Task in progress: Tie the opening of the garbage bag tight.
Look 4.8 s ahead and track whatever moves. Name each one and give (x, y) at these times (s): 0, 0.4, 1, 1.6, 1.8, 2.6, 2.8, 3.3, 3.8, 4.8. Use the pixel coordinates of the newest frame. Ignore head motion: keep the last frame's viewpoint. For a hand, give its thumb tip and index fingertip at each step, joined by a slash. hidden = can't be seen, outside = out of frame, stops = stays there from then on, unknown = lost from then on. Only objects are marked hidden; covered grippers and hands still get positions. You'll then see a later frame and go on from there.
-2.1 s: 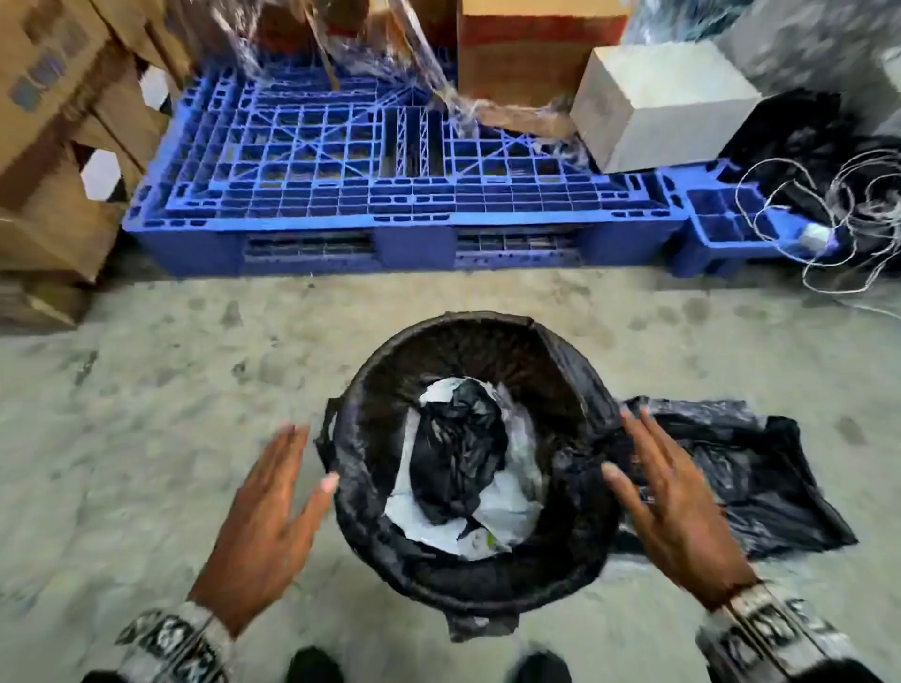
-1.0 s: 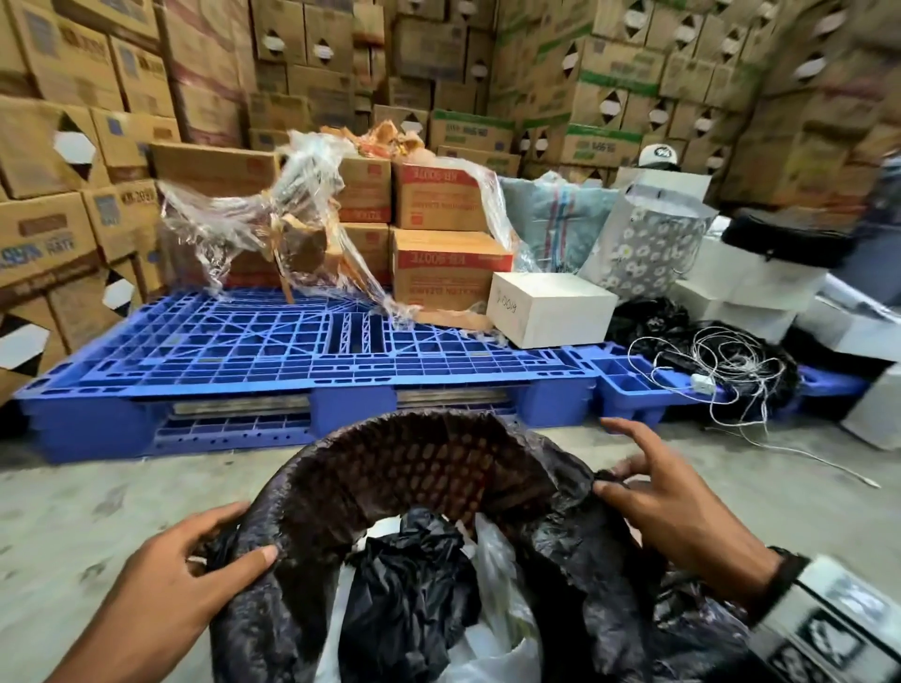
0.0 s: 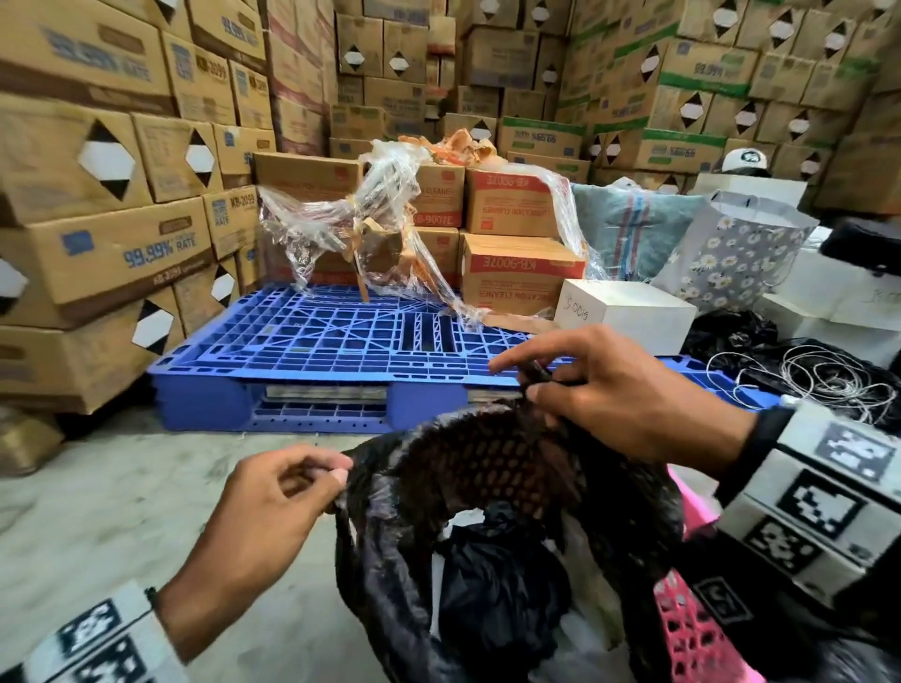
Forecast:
filled black garbage bag: (500, 549) (518, 528) (581, 548) (561, 550) (559, 564) (553, 541) (562, 534) (550, 565) (551, 570) (549, 590)
left hand: (348, 471)/(360, 467) (485, 372)/(486, 349) (493, 453)/(514, 458) (482, 400)/(421, 408) (434, 409)/(398, 408) (476, 387)/(472, 413) (523, 410)/(519, 441) (480, 421)/(449, 450) (529, 456)/(535, 428) (484, 453)/(504, 463)
right hand: (529, 383)/(483, 370) (475, 442)/(451, 422) (570, 463)/(555, 462) (598, 466)/(603, 466) (607, 478)/(620, 474) (538, 406)/(541, 402) (529, 386)/(538, 383) (509, 459)/(527, 464) (514, 428)/(518, 444) (498, 494)/(511, 455)

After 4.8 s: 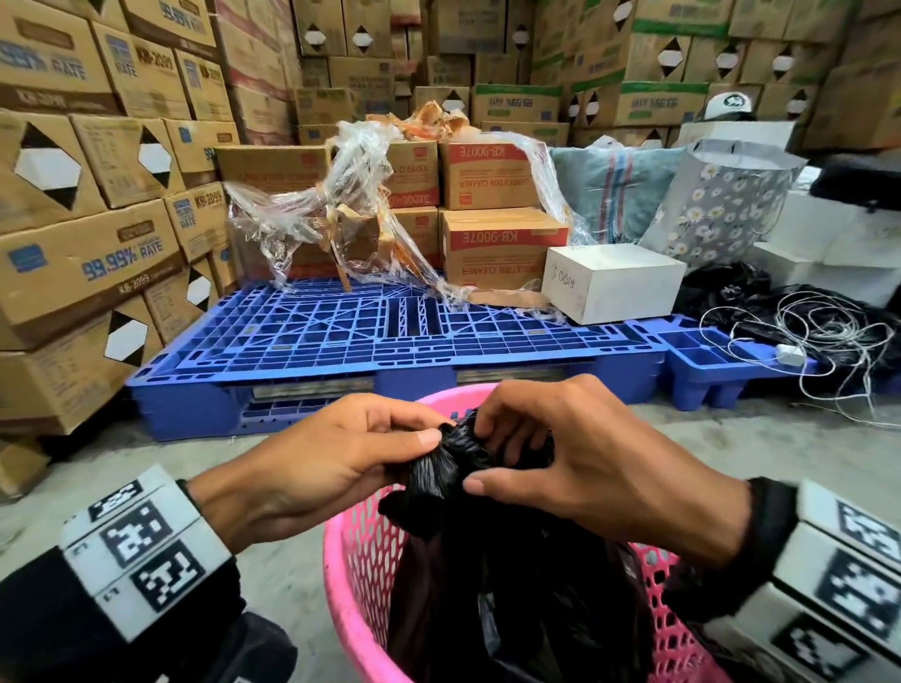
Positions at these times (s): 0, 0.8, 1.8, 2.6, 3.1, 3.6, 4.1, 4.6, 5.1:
filled black garbage bag: (514, 584) (526, 595) (527, 568) (526, 571) (523, 579) (520, 590) (519, 592) (524, 598) (526, 604)
left hand: (443, 441)/(470, 449) (376, 467)/(378, 466) (383, 518)/(387, 503) (505, 463)/(490, 502) (499, 474)/(465, 510) (495, 471)/(468, 510) (506, 504)/(477, 525) (503, 490)/(497, 485) (505, 476)/(493, 498)
right hand: (458, 484)/(471, 440) (661, 487)/(692, 491) (577, 441)/(584, 441) (508, 483)/(470, 432) (513, 489)/(505, 489) (507, 502)/(509, 497) (514, 486)/(503, 490) (510, 490)/(511, 494) (495, 498)/(537, 494)

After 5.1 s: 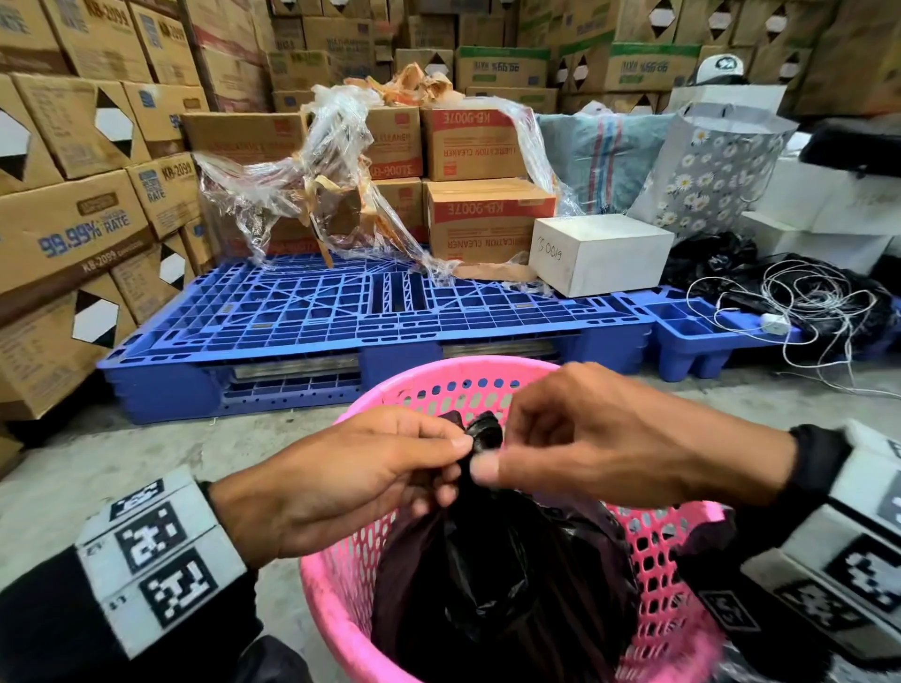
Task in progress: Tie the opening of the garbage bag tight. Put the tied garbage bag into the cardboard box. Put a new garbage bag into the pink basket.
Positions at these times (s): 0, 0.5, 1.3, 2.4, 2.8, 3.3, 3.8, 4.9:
filled black garbage bag: (504, 577) (502, 567) (512, 506) hidden hidden hidden hidden hidden
left hand: (482, 448)/(470, 470) (401, 466)/(402, 485) (474, 427)/(485, 439) unknown
right hand: (471, 471)/(517, 465) (582, 494)/(618, 501) (595, 440)/(580, 368) unknown

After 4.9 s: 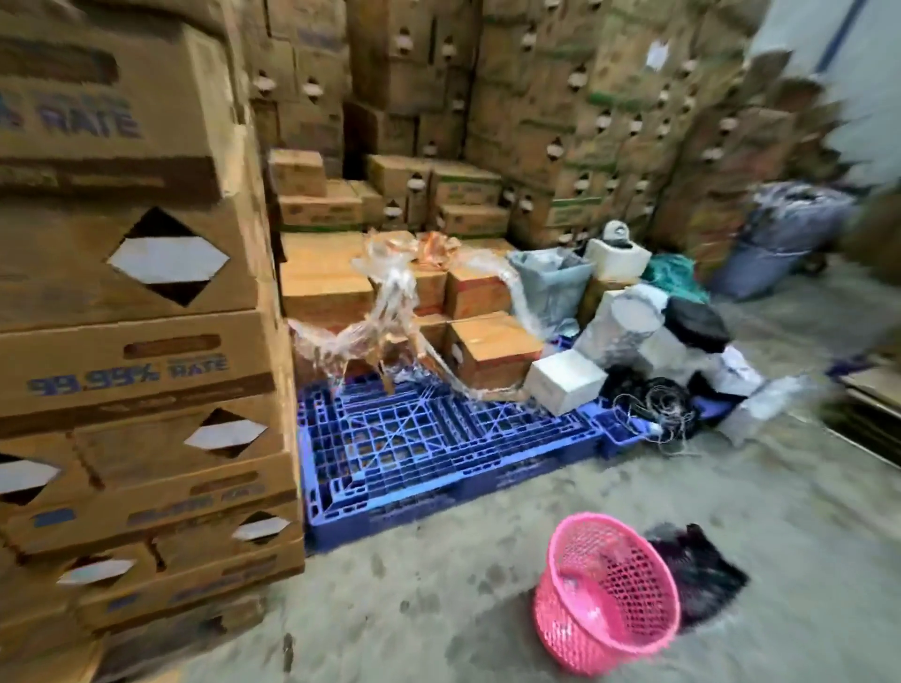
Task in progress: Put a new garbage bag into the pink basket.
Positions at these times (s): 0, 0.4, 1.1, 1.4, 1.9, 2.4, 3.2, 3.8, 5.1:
new black garbage bag: (697, 575) (697, 575) (697, 575) (697, 575) (680, 583) (717, 514) (663, 556) (636, 580) (663, 594)

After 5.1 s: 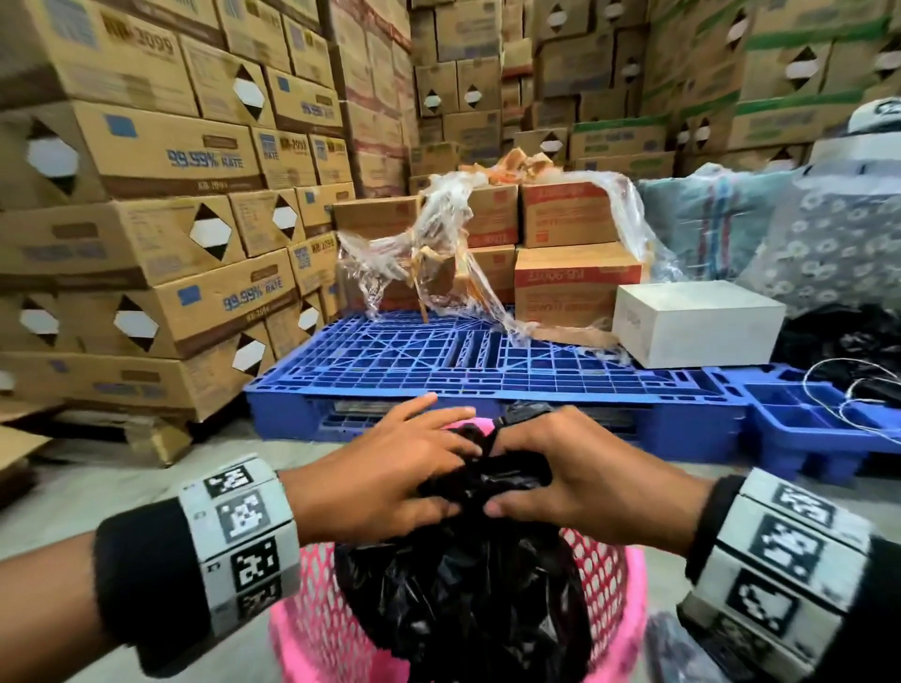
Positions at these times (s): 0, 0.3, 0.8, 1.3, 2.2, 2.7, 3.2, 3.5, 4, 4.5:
pink plastic basket: (458, 606) (458, 606) (458, 606) (458, 606) (458, 606) (458, 606) (458, 606) (448, 575) (428, 622) (441, 632)
new black garbage bag: (465, 577) (448, 581) (430, 598) (422, 637) (459, 625) (460, 584) (444, 537) (448, 576) (435, 571) (439, 573)
left hand: (465, 502)/(487, 480) (388, 503)/(372, 498) (315, 569)/(301, 572) outside/(257, 681) (263, 587)/(271, 573) (309, 545)/(309, 485) (301, 513)/(315, 469) (315, 657)/(358, 577) (274, 537)/(332, 525) outside/(348, 637)
right hand: (483, 507)/(488, 485) (501, 542)/(522, 529) (508, 514)/(593, 532) outside/(567, 569) (616, 592)/(621, 510) (573, 545)/(570, 479) (572, 502)/(588, 481) (581, 507)/(557, 463) (570, 598)/(584, 586) (639, 596)/(573, 575)

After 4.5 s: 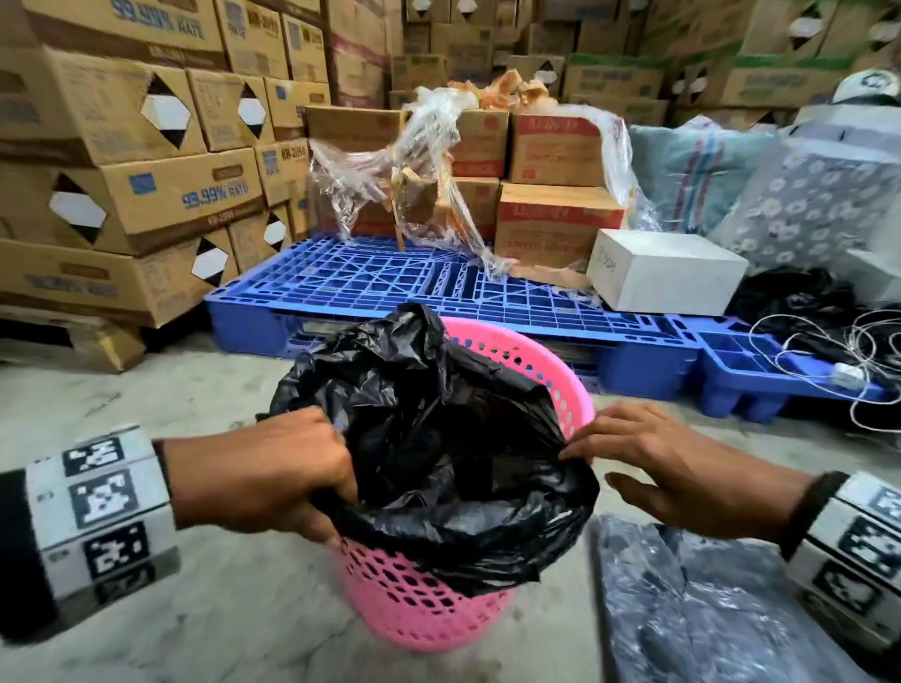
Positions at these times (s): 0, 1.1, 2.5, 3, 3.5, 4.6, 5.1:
pink plastic basket: (436, 500) (426, 517) (425, 508) (434, 513) (437, 504) (453, 536) (425, 593)
new black garbage bag: (436, 451) (420, 409) (437, 425) (444, 428) (437, 428) (448, 468) (470, 501)
left hand: (347, 546)/(344, 506) (316, 536)/(366, 479) (281, 624)/(282, 620) (434, 547)/(432, 472) (370, 532)/(366, 510) (439, 624)/(406, 593) (363, 446)/(368, 373)
right hand: (615, 476)/(557, 459) (395, 511)/(440, 513) (544, 508)/(543, 509) (556, 489)/(562, 480) (537, 490)/(528, 466) (599, 534)/(589, 512) (461, 495)/(419, 402)

